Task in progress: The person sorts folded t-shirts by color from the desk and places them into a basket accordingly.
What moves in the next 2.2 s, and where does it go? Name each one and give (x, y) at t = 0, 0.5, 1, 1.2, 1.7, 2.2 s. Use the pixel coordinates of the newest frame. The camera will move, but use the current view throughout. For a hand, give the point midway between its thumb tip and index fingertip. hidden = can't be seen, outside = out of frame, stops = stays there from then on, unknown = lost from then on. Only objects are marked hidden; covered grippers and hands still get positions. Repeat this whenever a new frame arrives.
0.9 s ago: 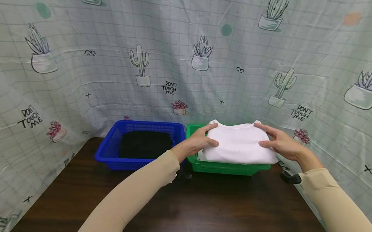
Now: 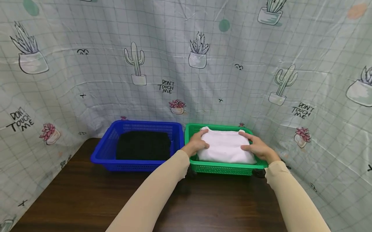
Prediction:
left hand: (209, 137) (207, 140) (208, 143) (208, 145) stops
right hand: (240, 139) (238, 141) (237, 144) (237, 145) stops

